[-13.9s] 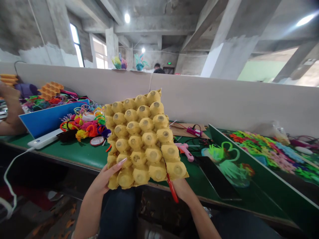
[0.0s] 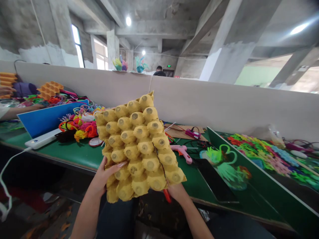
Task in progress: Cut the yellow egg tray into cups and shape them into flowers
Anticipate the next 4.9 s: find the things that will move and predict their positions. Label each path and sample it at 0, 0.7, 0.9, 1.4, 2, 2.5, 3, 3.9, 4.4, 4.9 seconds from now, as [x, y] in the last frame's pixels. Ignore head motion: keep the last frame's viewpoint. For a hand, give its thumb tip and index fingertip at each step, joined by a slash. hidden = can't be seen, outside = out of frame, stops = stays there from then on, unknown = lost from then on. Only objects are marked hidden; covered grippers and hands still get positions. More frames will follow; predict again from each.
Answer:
yellow egg tray: [136, 149] [138, 153] [138, 153] [140, 154] [138, 154] [140, 154] [138, 155] [136, 151] [142, 158] [146, 145]
red-handled scissors: [166, 194] [167, 197] [168, 196] [171, 194] [170, 194] [170, 191] [172, 192] [190, 158] [213, 159] [194, 163]
left hand: [125, 162]/[118, 151] [124, 164]/[120, 155] [125, 164]/[120, 154] [127, 164]/[122, 154] [127, 164]/[120, 153] [124, 163]/[122, 155] [120, 162]/[119, 156] [122, 166]/[117, 154] [124, 153]/[133, 140] [126, 135]/[133, 129]
right hand: [158, 173]/[154, 166] [155, 176]/[154, 164] [155, 175]/[153, 165] [158, 175]/[155, 163] [157, 174]/[154, 165] [160, 169]/[159, 159] [164, 170]/[163, 162] [180, 155]/[177, 151] [200, 154]/[192, 153] [177, 166]/[179, 152]

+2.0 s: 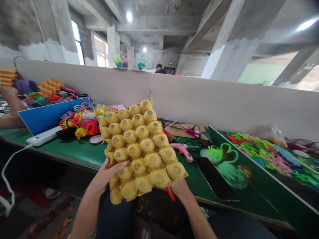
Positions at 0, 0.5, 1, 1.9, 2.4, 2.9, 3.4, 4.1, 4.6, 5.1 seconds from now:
yellow egg tray: [139, 152] [141, 152] [139, 153] [136, 148] [143, 156] [147, 143] [157, 146] [167, 136] [170, 137] hidden
red-handled scissors: [170, 192] [170, 189] [173, 190] [191, 156] [214, 158] [195, 161] [196, 160] [200, 161] [218, 172] hidden
left hand: [128, 162]/[121, 151] [125, 160]/[122, 153] [120, 160]/[120, 154] [122, 163]/[117, 151] [124, 150]/[134, 138] [126, 132]/[133, 127] [133, 123]/[143, 126] [140, 121]/[143, 110] [133, 123]/[127, 108] [128, 127]/[127, 117]
right hand: [158, 172]/[155, 163] [161, 167]/[160, 157] [165, 168]/[163, 160] [181, 154]/[178, 150] [202, 153]/[193, 151] [178, 164]/[180, 150] [183, 159]/[186, 154] [185, 160]/[194, 154] [203, 162]/[213, 166] unknown

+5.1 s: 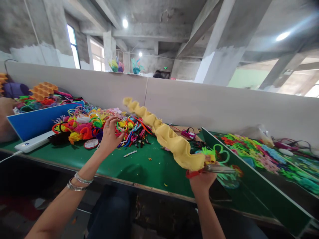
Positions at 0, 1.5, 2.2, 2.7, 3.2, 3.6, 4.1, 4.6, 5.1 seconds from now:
yellow egg tray: hidden [190, 130] [190, 129] [187, 128] [183, 128] [183, 119] [152, 124] [170, 120] [173, 114]
red-handled scissors: hidden [219, 170] [220, 169] [218, 169] [215, 168] [203, 164] [177, 168] [188, 169] [198, 169]
left hand: [123, 131]/[122, 121] [136, 180]/[141, 165] [165, 172]/[166, 165] outside/[196, 213] [177, 234]/[188, 227] [165, 168]/[157, 148] [138, 142]/[133, 139] [142, 144]/[137, 139] [144, 141]/[139, 135]

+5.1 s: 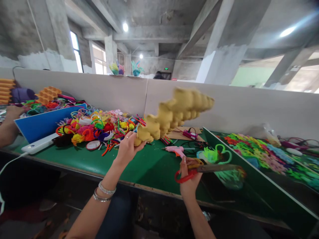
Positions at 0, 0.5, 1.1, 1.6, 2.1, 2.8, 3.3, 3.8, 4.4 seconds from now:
yellow egg tray: [172, 114] [144, 113] [151, 118] [151, 114] [149, 118] [148, 117] [153, 118] [151, 120] [149, 120]
red-handled scissors: [198, 169] [161, 170] [162, 170] [163, 172] [162, 171] stops
left hand: [144, 142]/[139, 135] [127, 124]/[128, 123] [135, 128]/[133, 129] [137, 129]/[134, 126] [135, 129]/[133, 128] [133, 128]/[132, 127] [137, 129]/[135, 127] [137, 130]/[134, 129] [135, 129]/[133, 129]
right hand: [182, 159]/[188, 162] [156, 173]/[159, 166] [156, 172]/[159, 164] [156, 171]/[158, 169] [156, 170]/[157, 170] [156, 175]/[158, 170] [156, 175]/[157, 171] unknown

